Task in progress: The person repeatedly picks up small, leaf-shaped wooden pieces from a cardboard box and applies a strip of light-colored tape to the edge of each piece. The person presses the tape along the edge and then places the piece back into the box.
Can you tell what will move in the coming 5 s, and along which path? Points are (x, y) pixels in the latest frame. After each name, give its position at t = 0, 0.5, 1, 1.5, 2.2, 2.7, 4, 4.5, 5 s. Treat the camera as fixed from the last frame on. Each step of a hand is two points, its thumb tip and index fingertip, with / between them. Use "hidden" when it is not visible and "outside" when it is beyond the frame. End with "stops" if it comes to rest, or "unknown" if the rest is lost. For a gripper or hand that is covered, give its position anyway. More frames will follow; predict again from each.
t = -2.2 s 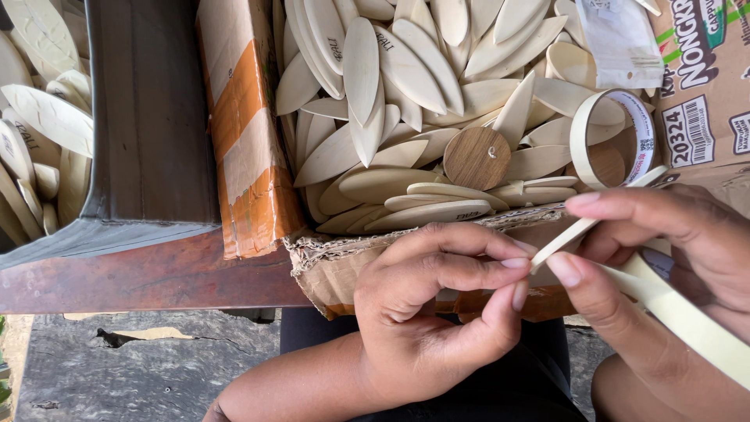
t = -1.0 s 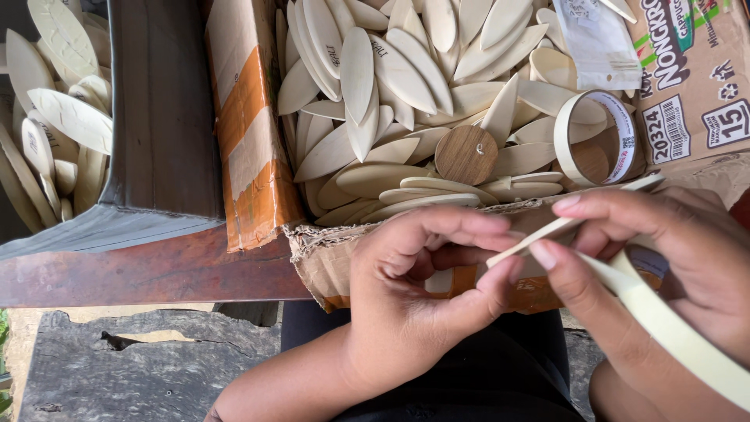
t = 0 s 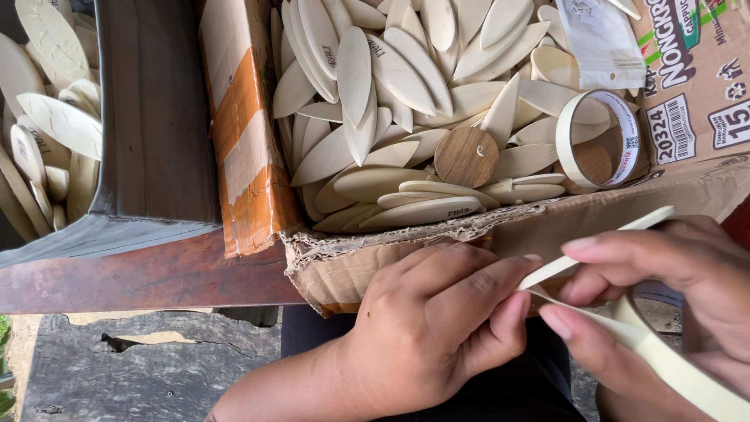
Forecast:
leaf-shaped wooden piece: (589, 251) (602, 248) (597, 245) (567, 244) (579, 256) (581, 254) (517, 273) (525, 269) (524, 273)
roll of cream masking tape: (682, 358) (684, 355) (683, 358) (676, 334) (697, 332) (691, 329) (665, 329) (671, 323) (665, 337)
left hand: (524, 300)/(529, 263) (533, 312)/(537, 260) (531, 313)/(537, 260) (509, 301)/(519, 263) (520, 312)/(520, 270) (525, 315)/(525, 274) (518, 286)/(498, 287) (498, 295)/(515, 268) (503, 297)/(507, 292)
right hand: (554, 310)/(576, 242) (562, 285)/(577, 282) (562, 277)/(577, 274) (537, 268)/(563, 219) (593, 297)/(605, 282) (587, 273)/(604, 264) (527, 257)/(557, 227) (544, 258)/(579, 220) (521, 266)/(553, 240)

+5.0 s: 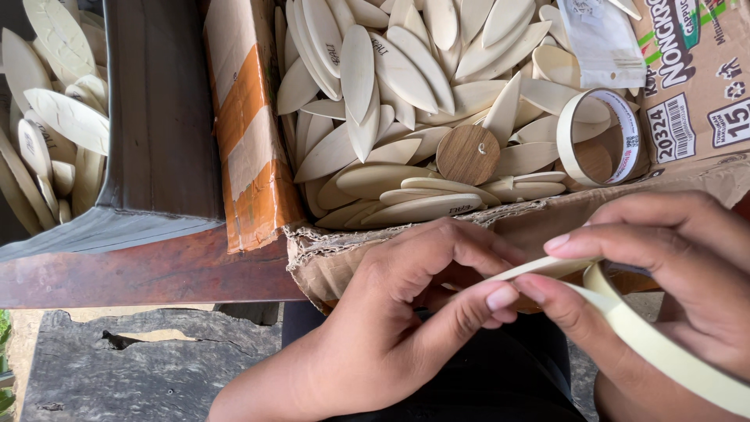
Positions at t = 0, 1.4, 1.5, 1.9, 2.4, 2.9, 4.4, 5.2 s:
leaf-shaped wooden piece: (527, 271) (566, 259) (568, 257) (568, 253) (495, 287) (527, 284) (525, 291) (542, 261)
roll of cream masking tape: (668, 334) (683, 339) (682, 338) (680, 336) (665, 338) (686, 319) (673, 333) (697, 312)
left hand: (508, 293)/(511, 289) (525, 310)/(523, 272) (527, 309)/(527, 270) (528, 312)/(528, 270) (530, 303)/(507, 276) (520, 306)/(506, 292) (516, 316)/(495, 306) (522, 281)/(540, 245)
right hand: (524, 264)/(556, 239) (571, 280)/(584, 266) (571, 276)/(586, 263) (570, 275)/(588, 263) (538, 279)/(561, 250) (571, 328)/(640, 257) (574, 279)/(591, 243) (575, 302)/(641, 236)

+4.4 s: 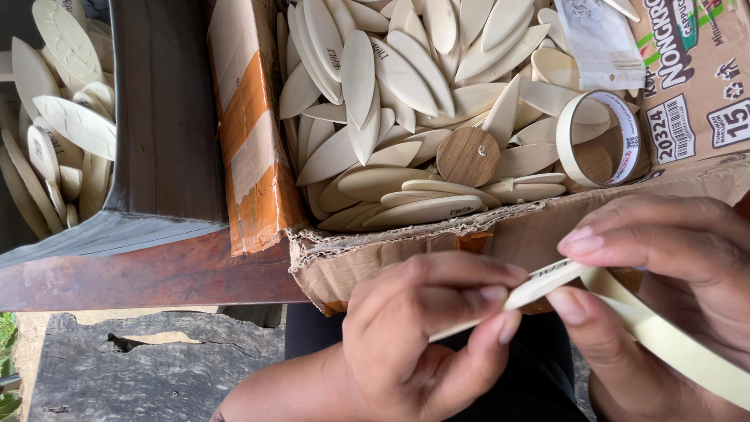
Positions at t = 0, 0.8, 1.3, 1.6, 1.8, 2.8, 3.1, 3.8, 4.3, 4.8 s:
leaf-shaped wooden piece: (521, 293) (537, 263) (540, 255) (540, 253) (543, 253) (488, 292) (489, 285) (473, 271) (467, 331) (463, 376)
roll of cream masking tape: (668, 334) (692, 313) (694, 333) (686, 326) (688, 327) (680, 303) (683, 286) (673, 291) (658, 347) (653, 406)
left hand: (511, 318)/(490, 307) (517, 282)/(535, 248) (514, 279)/(525, 246) (516, 277)/(527, 243) (514, 279)/(530, 246) (520, 290)/(507, 287) (511, 281)/(504, 278) (514, 281)/(514, 272) (514, 347)/(501, 352) (513, 395)/(493, 400)
right hand: (571, 281)/(587, 245) (572, 303)/(636, 238) (569, 261)/(594, 258) (572, 252)/(597, 253) (572, 252)/(597, 253) (572, 282)/(565, 273) (561, 268)/(559, 264) (525, 269)/(535, 259) (536, 328)/(527, 312) (523, 375)/(523, 369)

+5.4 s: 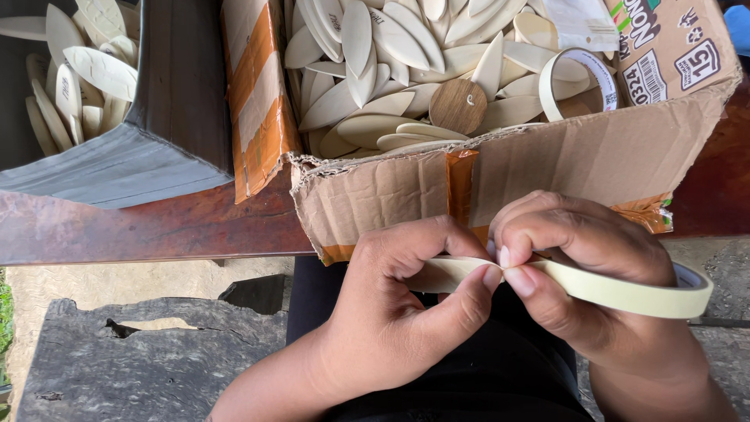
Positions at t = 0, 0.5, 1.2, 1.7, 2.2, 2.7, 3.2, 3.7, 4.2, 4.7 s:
leaf-shaped wooden piece: (450, 273) (448, 270) (443, 241) (475, 272) (503, 241) (500, 214) (422, 195) (472, 234) (487, 286) (456, 292)
roll of cream masking tape: (623, 285) (616, 276) (627, 301) (647, 294) (672, 261) (649, 236) (593, 250) (628, 315) (633, 309) (635, 305)
left hand: (499, 272)/(484, 286) (493, 266)/(488, 289) (472, 249)/(474, 254) (505, 286)/(514, 274) (489, 259)/(498, 244) (446, 232)/(483, 174) (465, 210)/(484, 235) (492, 251)/(498, 297) (488, 282)/(487, 266) (490, 285)/(494, 271)
right hand: (514, 265)/(515, 266) (523, 267)/(517, 268) (535, 271)/(530, 268) (528, 275)/(515, 253) (570, 233)/(569, 220) (571, 218)/(578, 204) (518, 256)/(501, 235) (531, 278)/(514, 251) (512, 289)/(515, 285) (516, 284)/(520, 293)

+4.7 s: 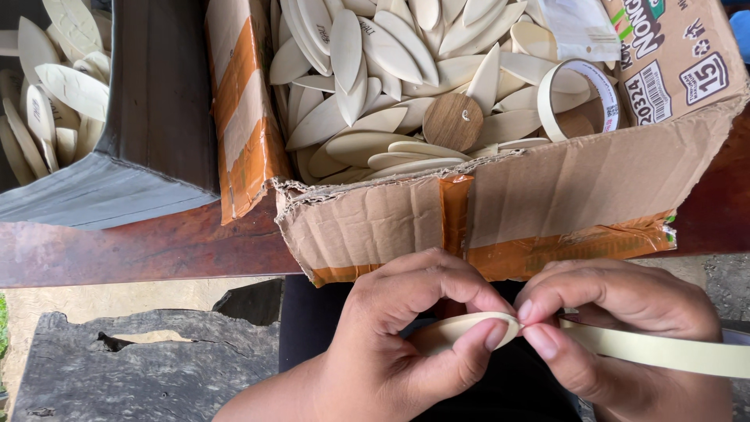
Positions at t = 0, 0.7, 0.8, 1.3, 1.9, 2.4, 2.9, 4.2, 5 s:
leaf-shaped wooden piece: (463, 331) (460, 328) (463, 329) (473, 333) (475, 341) (431, 297) (431, 321) hidden (72, 75)
roll of cream masking tape: (656, 349) (640, 382) (634, 383) (624, 390) (624, 389) (608, 402) (595, 412) outside (744, 188)
leaf-shaped wooden piece: (346, 50) (346, 50) (346, 50) (346, 50) (346, 50) (346, 50) (346, 50) (346, 50) outside
left hand: (501, 332)/(505, 313) (505, 327)/(498, 318) (507, 328)/(502, 320) (505, 328)/(508, 328) (505, 321)/(511, 318) (438, 246)/(459, 237) (450, 258)/(468, 273) (59, 28)/outside (350, 14)/(339, 28)
right hand: (527, 321)/(531, 328) (517, 326)/(518, 318) (520, 331)/(518, 319) (529, 342)/(532, 322) (527, 343)/(533, 329) outside (613, 420)/(599, 394) (678, 137)/(649, 142) (666, 103)/(626, 102)

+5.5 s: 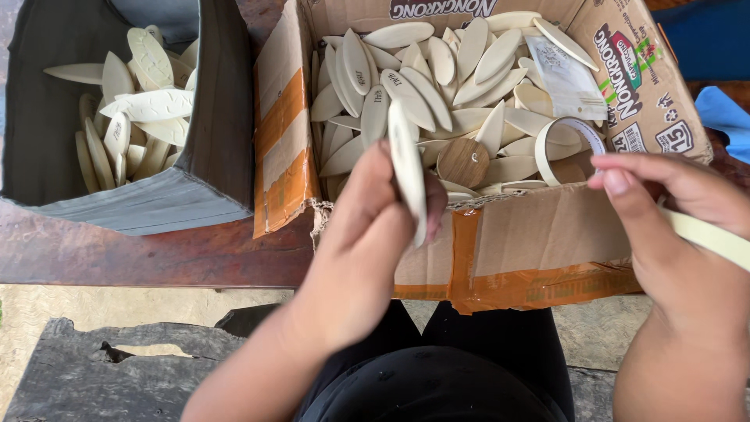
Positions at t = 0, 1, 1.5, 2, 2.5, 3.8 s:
roll of cream masking tape: (709, 239) (633, 325) (622, 317) (636, 314) (693, 347) (628, 359)
leaf-shaped wooden piece: (407, 170) (444, 285) (439, 286) (488, 277) (518, 279) (529, 300)
left hand: (406, 211)/(419, 206) (525, 302)/(468, 298) (427, 293)/(470, 284) (463, 275)/(484, 240) (479, 305)/(505, 266) (494, 331)/(526, 287)
right hand: (611, 164)/(600, 155) (586, 346)/(537, 267) (538, 294)/(527, 292) (538, 288)/(534, 284) (614, 325)/(600, 318) (528, 340)/(530, 321)

